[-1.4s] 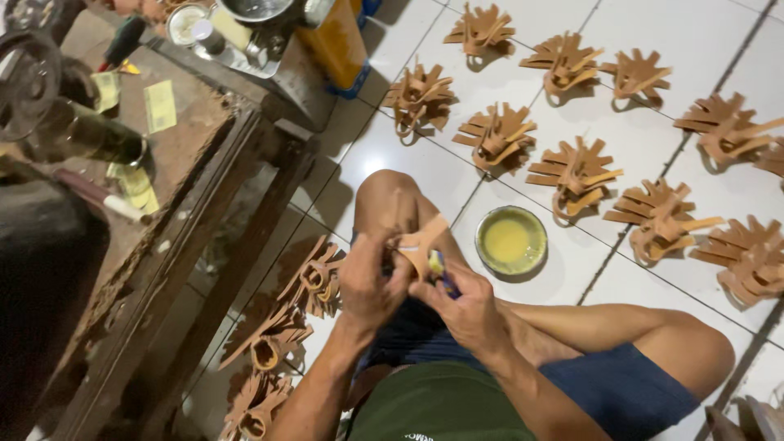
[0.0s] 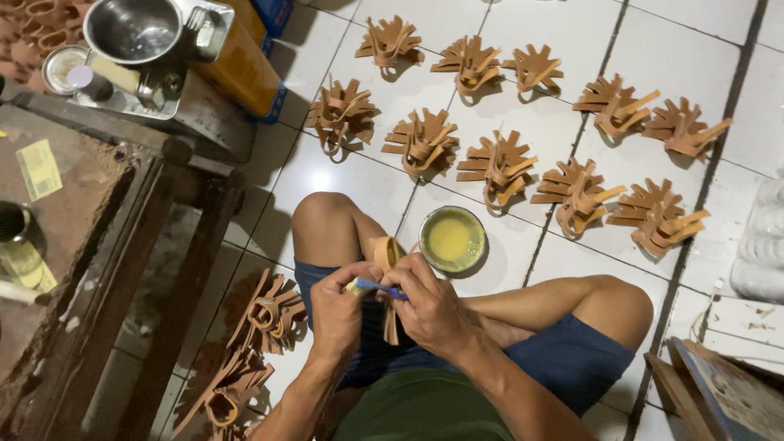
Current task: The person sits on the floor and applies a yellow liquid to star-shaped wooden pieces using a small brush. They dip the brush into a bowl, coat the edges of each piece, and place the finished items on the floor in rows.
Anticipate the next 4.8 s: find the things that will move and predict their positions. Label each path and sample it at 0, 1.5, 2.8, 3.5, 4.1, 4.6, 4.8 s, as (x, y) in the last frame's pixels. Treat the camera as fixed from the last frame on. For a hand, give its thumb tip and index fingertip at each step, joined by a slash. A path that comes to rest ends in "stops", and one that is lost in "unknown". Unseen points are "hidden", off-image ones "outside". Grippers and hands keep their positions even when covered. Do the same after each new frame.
blue and yellow toothbrush: (380, 289) (466, 261) (449, 243) (533, 276) (511, 275) (565, 258) (523, 284)
tan star-shaped piece with strap: (388, 279) (391, 292) (372, 286) (418, 316) (415, 324) (419, 288) (431, 305)
left hand: (373, 275)/(380, 271) (384, 290)/(386, 273) (353, 275)/(353, 258) (430, 266)/(441, 251) (435, 273)/(449, 261) (422, 297)/(425, 275) (428, 305)/(445, 283)
right hand: (394, 295)/(387, 278) (425, 271)/(428, 239) (455, 251)/(457, 247) (541, 294)/(540, 277) (516, 292)/(513, 268) (567, 279)/(564, 259) (533, 297)/(529, 277)

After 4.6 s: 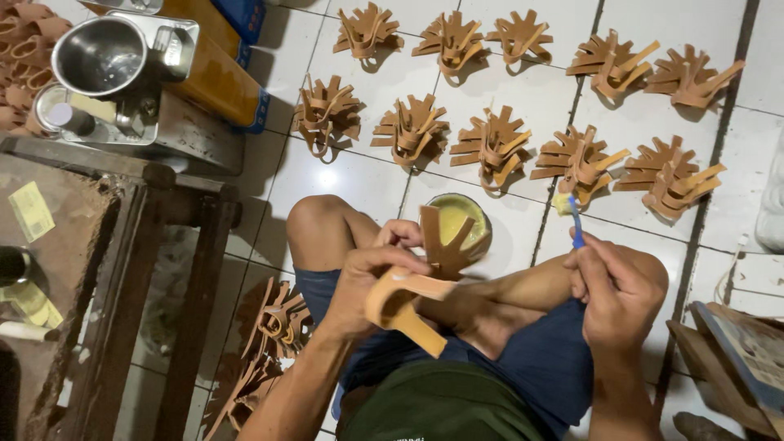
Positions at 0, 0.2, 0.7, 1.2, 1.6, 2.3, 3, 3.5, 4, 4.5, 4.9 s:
blue and yellow toothbrush: (577, 233) (534, 265) (502, 268) (514, 274) (517, 247) (522, 281) (542, 254) (524, 270) (517, 266) (539, 266) (517, 278)
tan star-shaped piece with strap: (423, 282) (439, 298) (443, 317) (429, 308) (430, 311) (427, 304) (455, 301) (414, 295) (413, 302) (400, 282) (412, 284)
left hand: (428, 290)/(427, 268) (436, 298)/(451, 273) (437, 310)/(455, 286) (434, 327)/(454, 282) (435, 330)/(452, 287) (432, 300)/(452, 285) (427, 297)/(447, 275) (430, 303)/(445, 271) (430, 313)/(448, 271) (413, 277)/(427, 233) (424, 280)/(435, 236)
right hand: (582, 254)/(577, 234) (547, 278)/(540, 257) (522, 277)/(511, 257) (528, 284)/(520, 262) (538, 265)/(531, 240) (536, 276)/(526, 259) (512, 271)/(516, 263) (540, 284)/(533, 263) (530, 280)/(517, 264) (554, 274)/(541, 259) (530, 282)/(521, 261)

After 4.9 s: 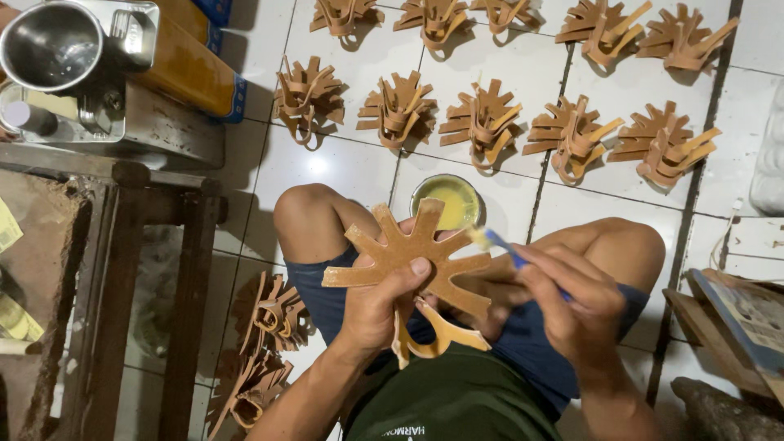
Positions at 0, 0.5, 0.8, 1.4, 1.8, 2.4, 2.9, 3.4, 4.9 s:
blue and yellow toothbrush: (516, 256) (528, 228) (508, 241) (451, 211) (557, 216) (517, 239) (552, 209) (499, 256) (544, 26)
tan star-shaped piece with strap: (408, 269) (395, 258) (403, 257) (378, 252) (363, 235) (389, 234) (389, 230) (366, 226) (316, 210)
left hand: (421, 265)/(430, 217) (395, 249)/(411, 218) (395, 244)/(407, 209) (387, 257)/(410, 229) (369, 229)/(400, 240) (400, 225)/(438, 253) (404, 226)/(444, 235) (429, 252)/(420, 242) (293, 217)/(319, 207)
right hand: (530, 259)/(520, 238) (544, 247)/(533, 226) (523, 255)/(516, 237) (463, 221)/(459, 215) (561, 227)/(560, 215) (526, 253)/(518, 231) (560, 225)/(555, 206) (513, 268)/(506, 248) (522, 17)/(523, 14)

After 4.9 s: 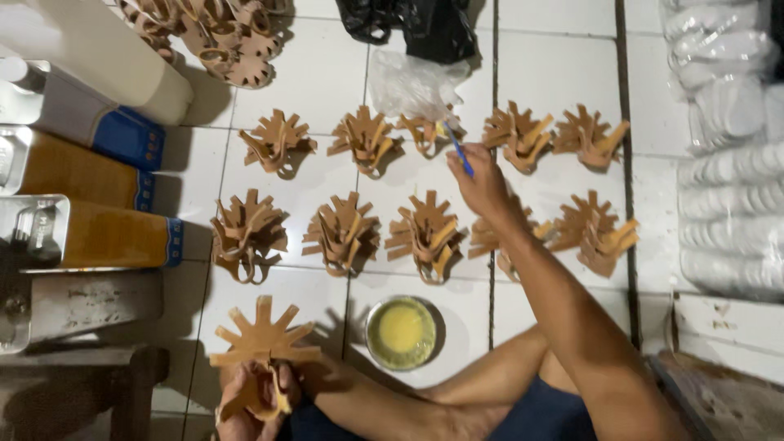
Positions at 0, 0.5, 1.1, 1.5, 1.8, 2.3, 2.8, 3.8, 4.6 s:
blue and yellow toothbrush: (461, 154) (459, 22) (483, 83) (442, 141) (592, 175) (725, 334) (688, 335) (648, 318) (505, 154)
tan star-shaped piece with strap: (265, 353) (281, 348) (281, 347) (279, 332) (362, 227) (430, 144) (435, 147) stops
tan star-shaped piece with strap: (426, 130) (426, 130) (426, 130) (443, 118) (565, 126) (680, 249) (635, 257) (589, 250) (487, 124)
clear plastic bag: (414, 83) (418, 51) (516, 11) stops
left hand: (238, 369)/(268, 348) (248, 359)/(280, 337) (251, 356)/(280, 331) (248, 343)/(273, 332) (351, 220)/(366, 216) (432, 154)/(440, 167) (448, 155)/(453, 159) (365, 145)/(332, 168) (323, 286)/(314, 269)
right hand: (439, 150)/(440, 143) (434, 25)/(439, 35) (475, 73)/(499, 43) (427, 139)/(425, 141) (559, 171)/(547, 166) (685, 308)/(667, 309) (656, 309)/(629, 303) (616, 301)/(599, 294) (490, 164)/(482, 158)

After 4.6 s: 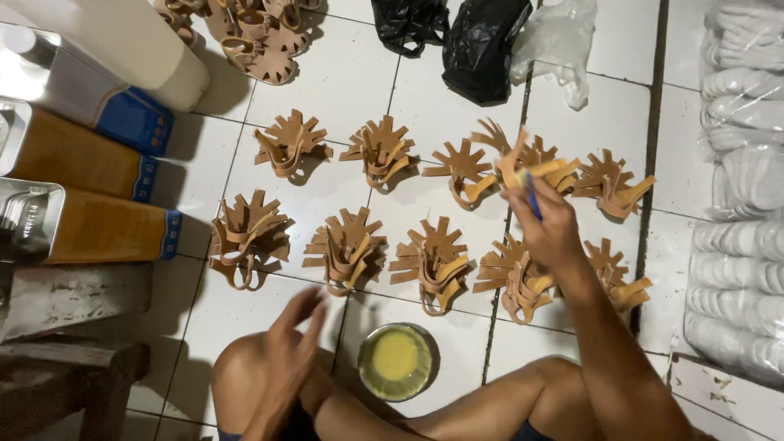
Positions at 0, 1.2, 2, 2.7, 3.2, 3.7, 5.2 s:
blue and yellow toothbrush: (530, 194) (446, 137) (473, 281) (457, 356) (445, 347) (349, 432) outside
tan star-shaped piece with strap: (512, 153) (445, 109) (447, 119) stops
left hand: (324, 305)/(316, 284) (272, 334)/(268, 324) (272, 331)/(269, 321) outside/(224, 424) outside outside outside
right hand: (514, 201)/(505, 193) (432, 140)/(429, 141) (454, 273)/(446, 265) (454, 353)/(443, 342) (446, 352)/(437, 343) outside/(325, 439) outside

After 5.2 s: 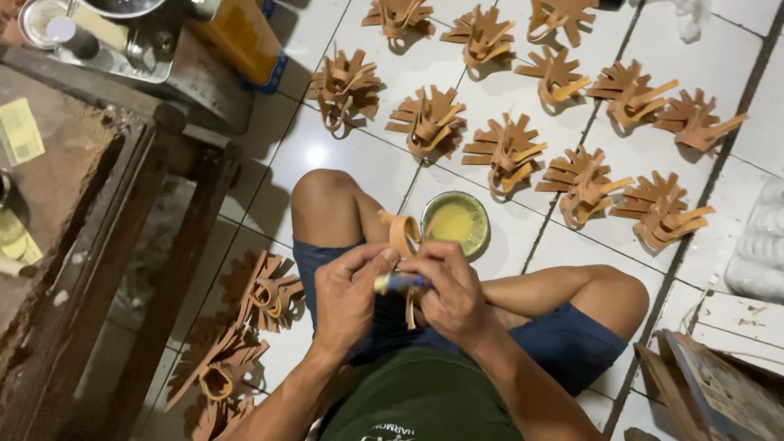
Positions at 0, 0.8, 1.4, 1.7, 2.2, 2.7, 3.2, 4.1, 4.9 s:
blue and yellow toothbrush: (404, 282) (463, 259) (465, 251) (485, 247) (485, 264) (470, 235) (547, 248) (529, 266) (540, 273)
tan star-shaped piece with strap: (403, 251) (420, 260) (424, 268) (426, 283) (449, 263) (411, 261) (376, 257) (439, 312) (442, 284)
left hand: (388, 257)/(395, 254) (396, 256)/(407, 248) (417, 274)/(422, 257) (423, 287)/(421, 257) (434, 277)/(432, 249) (397, 251)/(401, 239) (354, 235)/(365, 217) (465, 265)/(477, 255) (436, 292)/(450, 265)
right hand: (419, 276)/(407, 260) (431, 280)/(440, 246) (432, 278)/(455, 217) (457, 263)/(456, 227) (450, 273)/(464, 252) (478, 243)/(473, 230) (551, 265)/(552, 265) (543, 278)/(538, 253) (548, 283)/(548, 261)

